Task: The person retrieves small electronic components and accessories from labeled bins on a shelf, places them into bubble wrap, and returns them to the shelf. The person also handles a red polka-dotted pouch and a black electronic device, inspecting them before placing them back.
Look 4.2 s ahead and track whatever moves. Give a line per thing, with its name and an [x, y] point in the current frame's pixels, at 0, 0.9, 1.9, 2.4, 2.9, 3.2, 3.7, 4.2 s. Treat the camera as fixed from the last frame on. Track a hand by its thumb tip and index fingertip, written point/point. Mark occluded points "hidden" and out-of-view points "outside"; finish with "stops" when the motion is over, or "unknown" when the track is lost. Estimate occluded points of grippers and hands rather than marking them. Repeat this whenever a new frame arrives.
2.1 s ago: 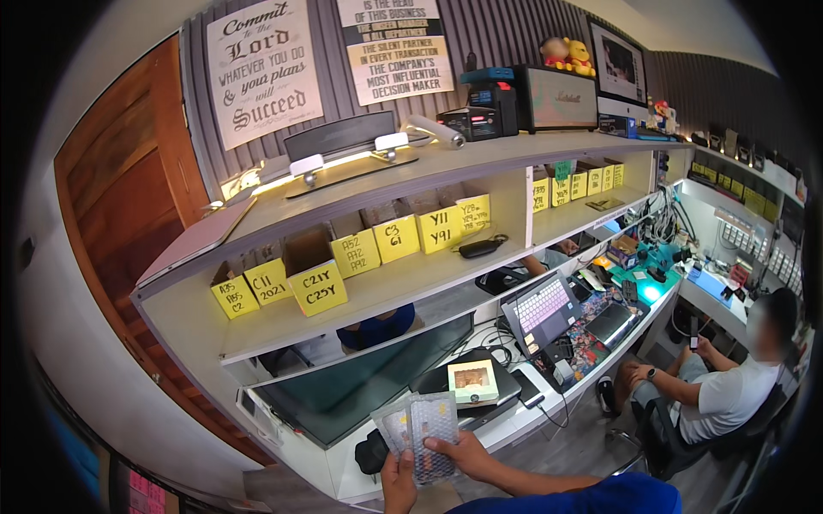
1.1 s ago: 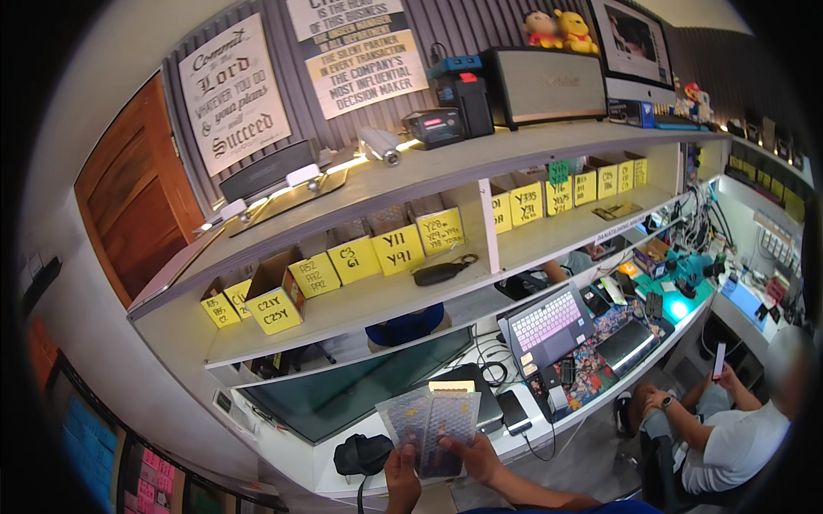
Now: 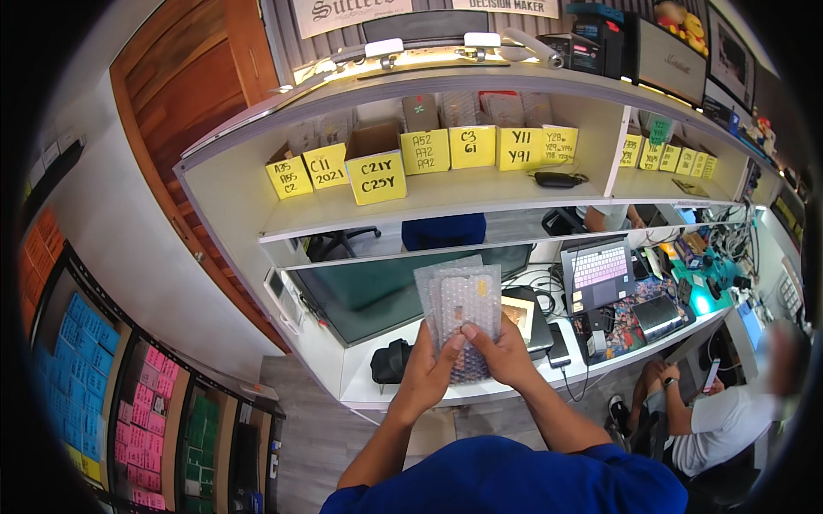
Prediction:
stack of bubble-wrapped parts with yellow stickers: [460, 319] [359, 139] [358, 141] [352, 144] [378, 139] [365, 140] [371, 132] [379, 120]
yellow bin labeled C21Y C25Y: [377, 179] [377, 179] [354, 182] [356, 182] [374, 180] [368, 179] [366, 165] [364, 166]
left hand: [457, 337]/[451, 313] [359, 155]/[347, 150] [340, 145]/[334, 124] [340, 138]/[341, 127] [367, 135]/[360, 111] [346, 119]/[346, 104] [347, 160]/[343, 141] [399, 224]/[390, 201]
right hand: [469, 329]/[463, 317] [382, 150]/[385, 134] [365, 169]/[365, 161] [372, 170]/[370, 162] [389, 167]/[387, 159] [382, 167]/[380, 155] [379, 142]/[382, 131] [440, 308]/[442, 302]

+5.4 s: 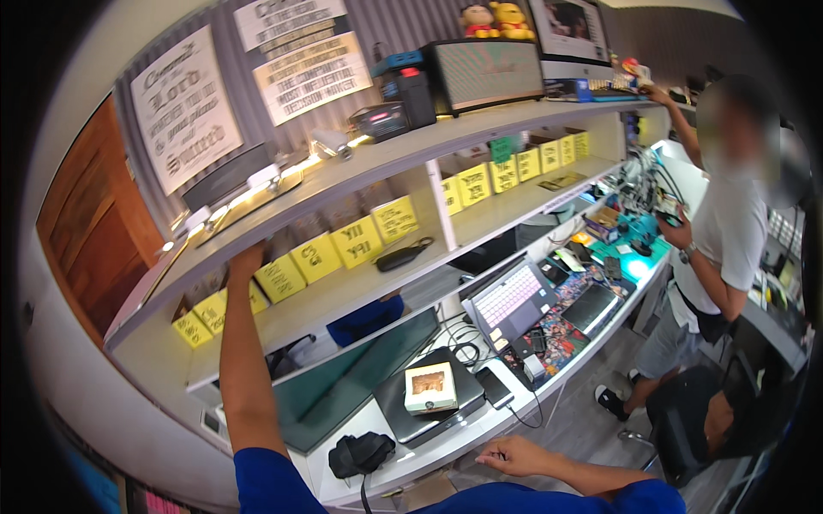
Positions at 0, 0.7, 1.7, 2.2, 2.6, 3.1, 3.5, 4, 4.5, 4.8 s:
stack of wrapped phone screens with red tab: hidden hidden hidden [265, 244] [261, 248] [267, 251] [254, 245] [259, 250] [267, 260] [262, 283]
left hand: [267, 236]/[255, 229] [251, 227]/[246, 224] [264, 236]/[259, 223] [262, 258]/[249, 233] [267, 265]/[250, 243] [258, 260]/[252, 250] [253, 258]/[247, 243] [254, 261]/[246, 242] [251, 282]/[252, 244] [259, 305]/[253, 270]
right hand: [480, 463]/[483, 460] [490, 453]/[491, 451] [488, 446]/[489, 444] [489, 448]/[491, 446] [485, 448]/[487, 445] [486, 448]/[488, 446] [481, 450]/[482, 447] [483, 449]/[486, 447] [477, 453]/[480, 450] [456, 432]/[456, 426]

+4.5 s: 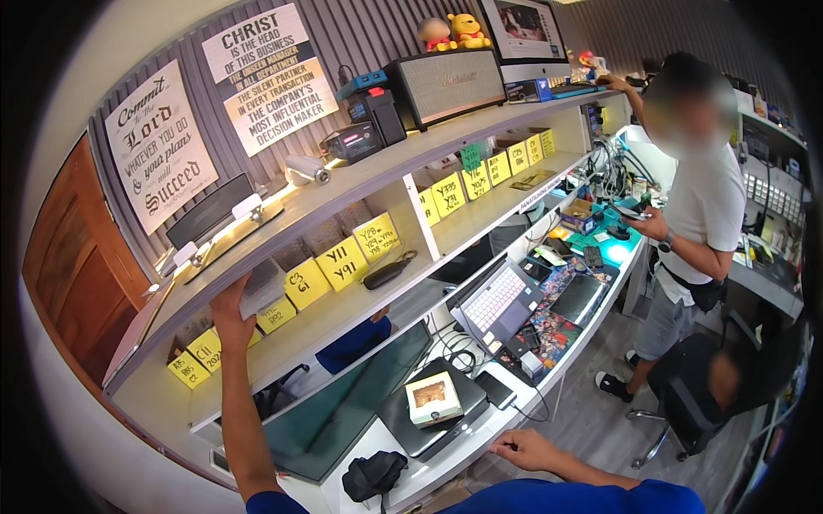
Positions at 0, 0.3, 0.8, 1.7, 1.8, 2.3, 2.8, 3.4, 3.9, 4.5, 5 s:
stack of wrapped phone screens with red tab: [261, 288] [260, 310] [354, 413] [423, 448] [429, 448] [467, 432] [512, 404] [539, 367] [536, 360] [532, 365] [527, 369]
small black electronic device with display: [350, 143] [350, 143] [350, 143] [350, 143] [350, 143] [350, 143] [350, 143] [336, 154] stops
left hand: [248, 311]/[245, 274] [259, 332]/[250, 298] [358, 425]/[338, 404] [410, 451]/[428, 439] [407, 451]/[431, 439] [427, 420]/[415, 390] [350, 125]/[354, 114] [330, 157]/[338, 140] [361, 129]/[374, 111] [369, 125]/[390, 120] [369, 126]/[386, 122]
right hand: [492, 452]/[495, 449] [469, 434]/[467, 429] [404, 427]/[389, 358] [432, 459]/[436, 443] [434, 458]/[438, 440] [481, 435]/[468, 440] [521, 410]/[510, 415] [548, 375]/[546, 383] [544, 368]/[548, 375] [543, 374]/[536, 372] [542, 380]/[529, 379]

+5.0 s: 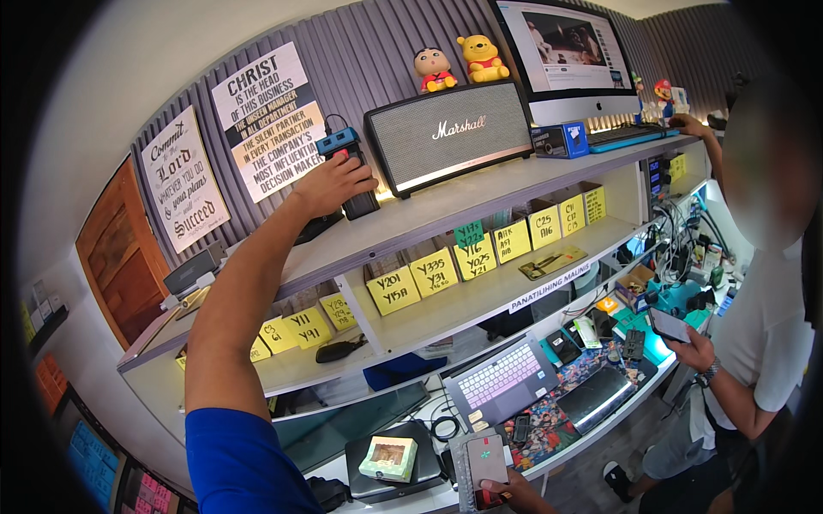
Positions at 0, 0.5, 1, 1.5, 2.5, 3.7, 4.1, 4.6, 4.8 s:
stack of wrapped phone screens with red tab: [481, 470] [478, 473] [456, 470] [409, 483] [328, 502] [362, 506] [338, 500] [348, 491] [339, 497]
left hand: [350, 188]/[371, 183] [314, 188]/[338, 147] [392, 476]/[408, 470] [393, 494]/[411, 488] [312, 507]/[326, 500] outside/[354, 505] [317, 513]/[321, 495] [312, 504]/[319, 490] [319, 504]/[324, 488]
right hand: [488, 488]/[482, 479] [481, 488]/[476, 481] [460, 484]/[460, 475] [407, 495]/[415, 482] [343, 507]/[352, 505] [375, 510]/[381, 505] [354, 499]/[361, 493] [353, 493]/[352, 490] [353, 496]/[354, 493]

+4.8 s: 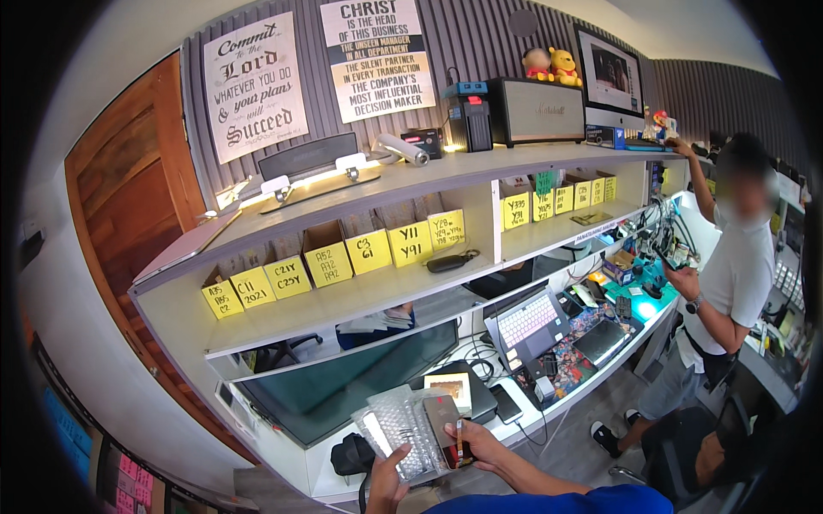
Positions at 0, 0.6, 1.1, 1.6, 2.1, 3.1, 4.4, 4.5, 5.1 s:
stack of wrapped phone screens with red tab: [427, 434] [454, 414] [449, 417] [440, 425] [432, 422] [435, 430] [428, 433] [423, 434] [397, 447]
single bubble-wrap packet with black marking: [403, 432] [415, 404] [419, 409] [423, 418] [416, 417] [393, 428] [394, 435] [383, 440] [370, 442]
left hand: [407, 447]/[403, 430] [406, 423]/[407, 411] [403, 426]/[403, 413] [396, 431]/[412, 426] [395, 429]/[394, 422] [390, 430]/[394, 421] [390, 444]/[396, 439] [384, 442]/[389, 437] [382, 446]/[375, 438]
right hand: [449, 426]/[438, 427] [467, 408]/[450, 411] [466, 410]/[454, 411] [462, 416]/[447, 420] [451, 415]/[434, 419] [452, 421]/[433, 420] [436, 428]/[428, 415] [431, 429]/[425, 417] [409, 446]/[398, 443]

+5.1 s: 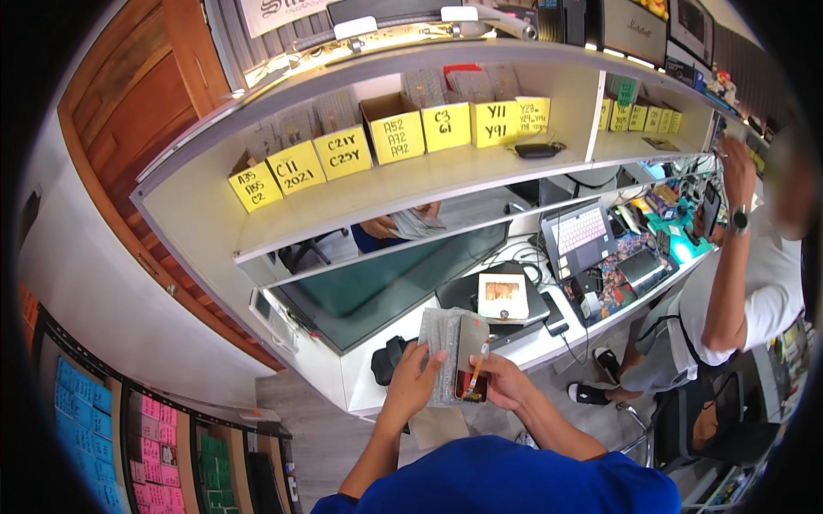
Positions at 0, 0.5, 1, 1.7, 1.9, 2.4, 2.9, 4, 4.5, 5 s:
stack of wrapped phone screens with red tab: [463, 357] [444, 342] [470, 343] [462, 181] [414, 120] [390, 108] [385, 106] hidden hidden hidden
single bubble-wrap packet with black marking: [433, 351] [411, 333] [437, 336] [395, 372] [407, 380] [388, 392] [374, 347] hidden hidden hidden
left hand: [450, 357]/[436, 346] [439, 365]/[421, 349] [466, 375]/[443, 345] [392, 378]/[390, 364] [404, 385]/[401, 370] [385, 400]/[380, 386] [362, 355]/[359, 336] unknown
right hand: [477, 357]/[461, 351] [464, 337]/[445, 329] [465, 359]/[459, 351] [470, 208]/[461, 162] [424, 137]/[411, 106] [384, 112]/[385, 102] [380, 104]/[380, 88] [382, 93]/[386, 70] [381, 90]/[385, 68] [385, 83]/[389, 61]

